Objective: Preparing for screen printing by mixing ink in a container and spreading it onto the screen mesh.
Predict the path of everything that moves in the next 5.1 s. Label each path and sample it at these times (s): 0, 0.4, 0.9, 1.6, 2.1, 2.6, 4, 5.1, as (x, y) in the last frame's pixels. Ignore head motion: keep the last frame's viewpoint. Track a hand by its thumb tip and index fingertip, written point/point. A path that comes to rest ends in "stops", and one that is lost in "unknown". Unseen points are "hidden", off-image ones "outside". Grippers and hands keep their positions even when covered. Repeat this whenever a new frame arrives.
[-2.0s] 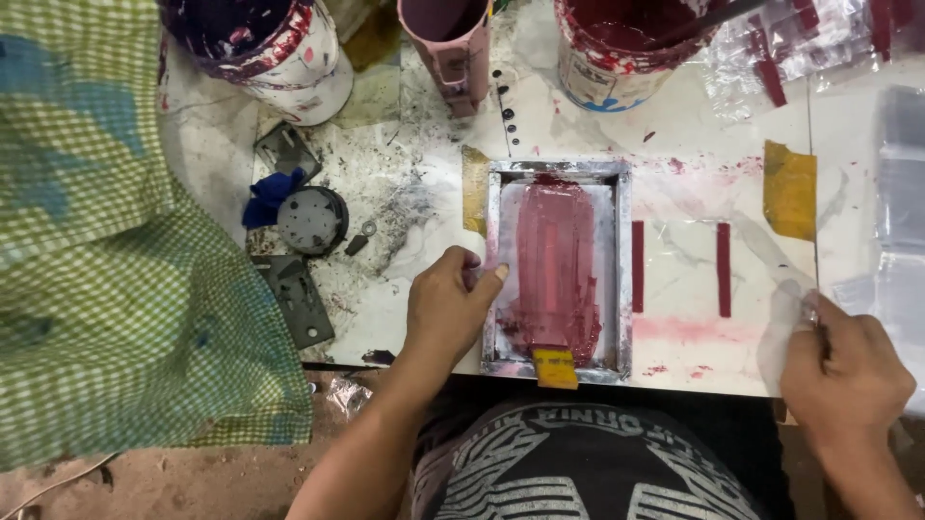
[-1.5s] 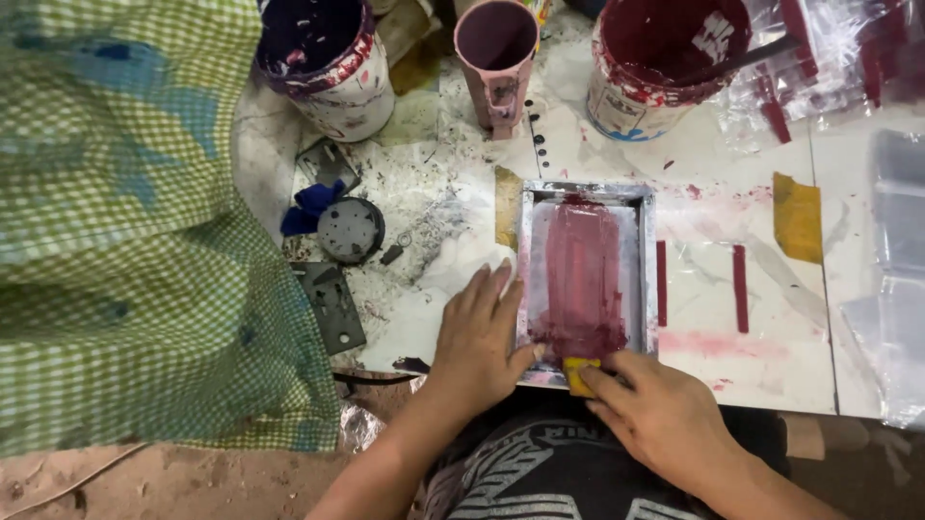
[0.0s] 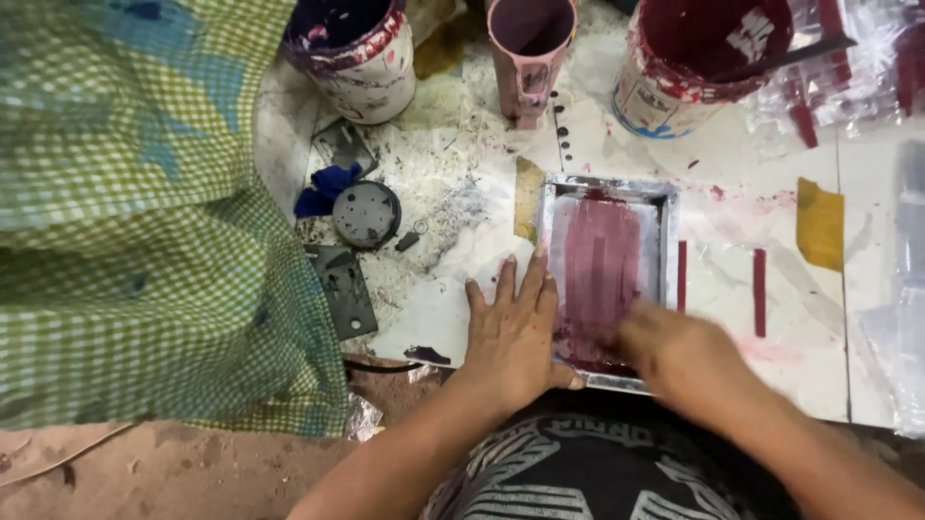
small yellow squeegee: (613, 344) (598, 203) (608, 330) (606, 224) (592, 336) (588, 200) (609, 199) (600, 359)
right hand: (648, 351)/(622, 345) (607, 215)/(604, 209) (618, 327)/(617, 329) (611, 222)/(615, 217) (626, 348)/(615, 343) (597, 201)/(594, 195) (622, 199)/(619, 191) (614, 374)/(605, 361)

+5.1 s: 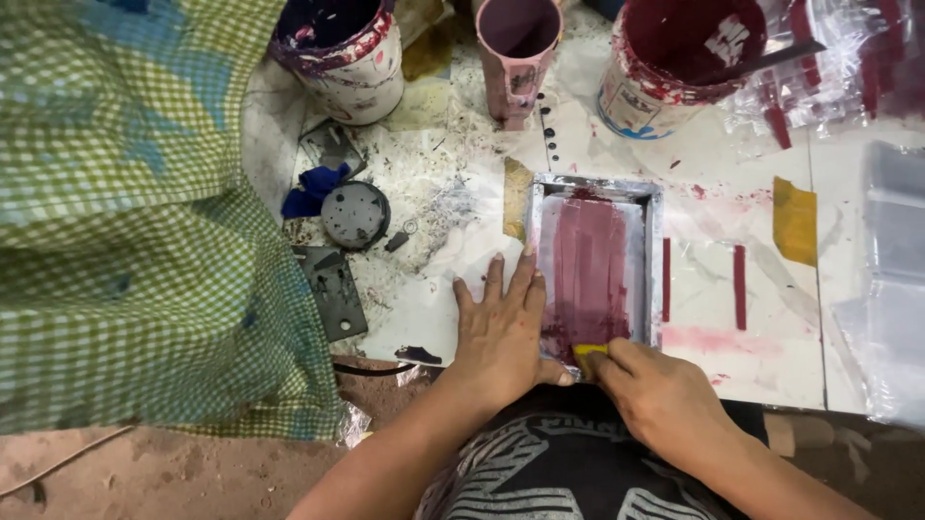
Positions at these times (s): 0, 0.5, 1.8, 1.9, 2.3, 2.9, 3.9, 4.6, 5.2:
metal screen printing frame: (593, 282) (593, 282) (586, 285) (587, 285) (587, 286) (588, 288) (397, 241) (402, 226) (411, 220)
small yellow squeegee: (590, 357) (594, 365) (405, 312) stops
clear plastic bag with maroon stripes: (694, 283) (694, 283) (699, 281) (695, 282) (685, 284) (686, 284) (668, 283) (656, 281) (655, 274)
left hand: (569, 377)/(539, 276) (564, 330)/(537, 276) (539, 273)/(520, 279) (539, 273)/(521, 280) (537, 272)/(520, 283) (530, 270)/(516, 286) (332, 238)/(318, 249) (324, 217)/(332, 217) (342, 200)/(333, 198)
right hand: (604, 371)/(595, 359) (595, 409)/(599, 363) (805, 321)/(804, 311) (804, 324)/(805, 311) (803, 321)/(808, 310) (807, 322)/(808, 309) (814, 325)/(823, 304) (799, 322)/(803, 310) (787, 315)/(769, 322)

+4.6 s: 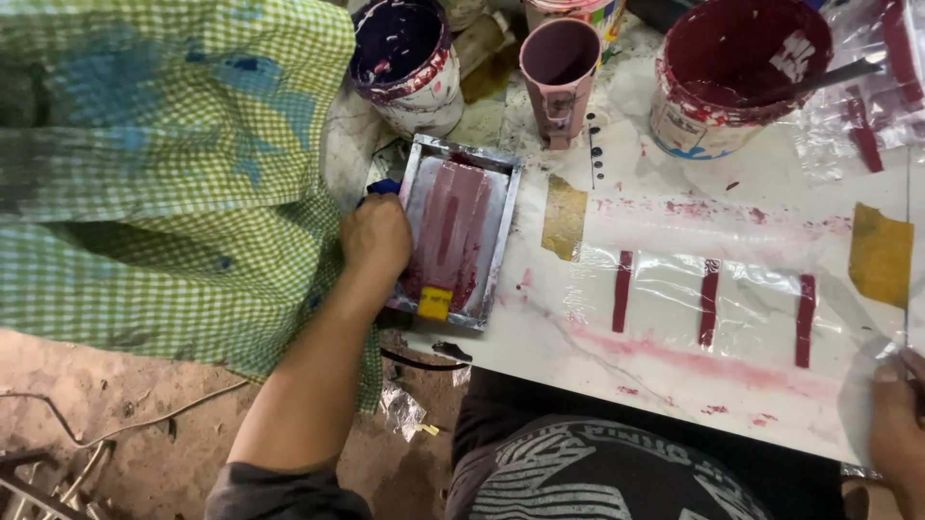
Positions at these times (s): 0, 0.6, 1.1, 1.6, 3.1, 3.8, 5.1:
clear plastic bag with maroon stripes: (711, 303) (722, 297) (712, 303) (705, 306) outside outside outside
left hand: (386, 220)/(394, 220) (399, 205)/(394, 203) (566, 289)/(554, 268) (579, 299)/(561, 302) (855, 155)/(882, 152) (890, 107)/(854, 72) (653, 311)/(645, 318)
right hand: (888, 367)/(899, 354) (886, 359)/(865, 365) (889, 368)/(916, 348) (884, 366)/(889, 356) outside outside outside

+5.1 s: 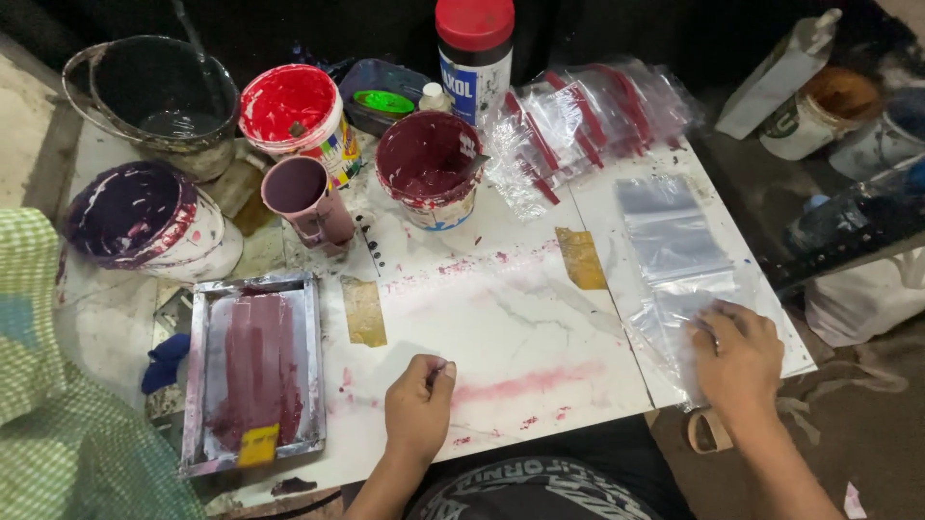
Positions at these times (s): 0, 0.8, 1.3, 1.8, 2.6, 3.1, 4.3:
plain clear plastic bag: (691, 296) (650, 317) (569, 368) (498, 338) (459, 344) (487, 350) (488, 338)
left hand: (448, 368)/(447, 376) (565, 331)/(583, 349) (529, 347)/(526, 324) (433, 338)/(437, 342) (383, 377)/(389, 381) (381, 370)/(366, 351) (459, 375)/(428, 325)
right hand: (700, 329)/(700, 314) (616, 344)/(636, 367) (583, 418)/(547, 418) (565, 387)/(552, 369) (536, 372)/(507, 326) (594, 353)/(584, 325) (528, 350)/(533, 297)

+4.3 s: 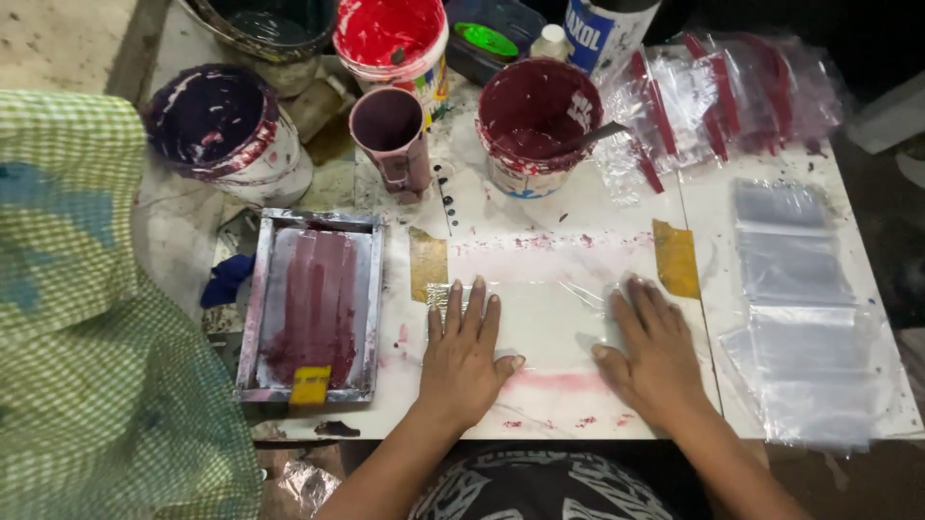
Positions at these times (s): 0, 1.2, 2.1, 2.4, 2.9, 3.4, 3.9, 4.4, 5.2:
plain clear plastic bag: (549, 321) (554, 328) (447, 337) stops
white tub of maroon ink: (538, 124) (538, 124) (539, 114) (541, 118) (586, 213) (573, 287) (580, 307) (578, 311) (568, 300)
ink-stained stirring stick: (584, 140) (584, 140) (584, 140) (584, 140) (584, 140) (584, 140) (604, 377) (628, 395) (621, 352)
left hand: (519, 356)/(495, 298) (522, 383)/(485, 314) (490, 175)/(486, 154) (483, 171)/(482, 142) (482, 205)/(548, 198) (458, 241)/(548, 227) (479, 257)/(535, 244) (482, 261)/(533, 255) (473, 256)/(526, 244)
right hand: (600, 347)/(614, 290) (631, 352)/(653, 311) (567, 181)/(580, 141) (560, 184)/(565, 152) (607, 274)/(637, 222) (685, 404)/(714, 339) (618, 441)/(610, 409) (628, 420)/(633, 407) (724, 369)/(708, 350)

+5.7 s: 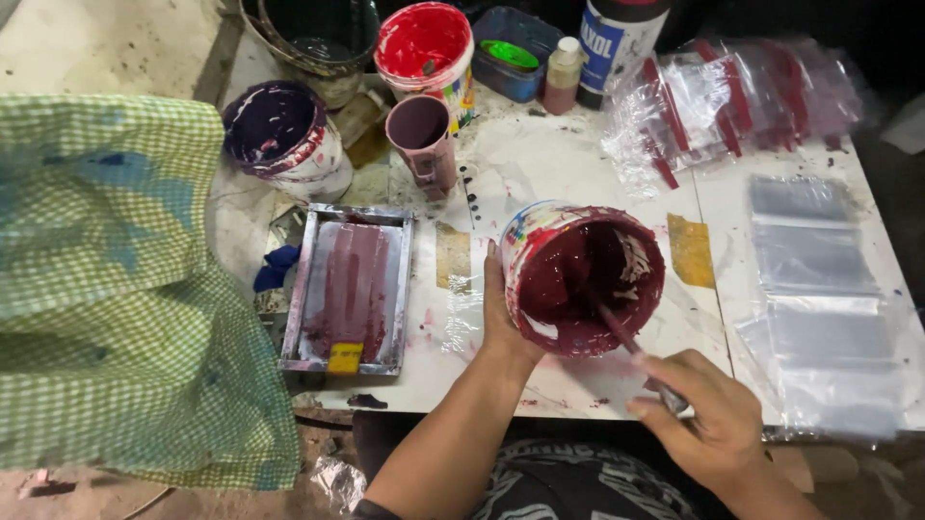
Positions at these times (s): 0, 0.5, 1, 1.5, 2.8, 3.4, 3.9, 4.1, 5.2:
ink-stained stirring stick: (630, 344) (630, 330) (637, 348) (651, 354) (638, 351) (642, 353) (667, 342) (662, 348) (633, 367)
left hand: (498, 242)/(549, 237) (499, 243)/(546, 239) (505, 245)/(555, 242) (505, 244)/(550, 244) (504, 243)/(552, 251) (505, 245)/(553, 247) (500, 246)/(550, 245) (504, 245)/(552, 243) (502, 251)/(549, 257)
right hand: (629, 403)/(643, 359) (645, 361)/(651, 339) (628, 359)/(630, 335) (652, 373)/(649, 352) (666, 384)/(691, 371) (670, 379)/(668, 358) (691, 369)/(705, 355) (680, 374)/(680, 355) (745, 304)/(651, 309)

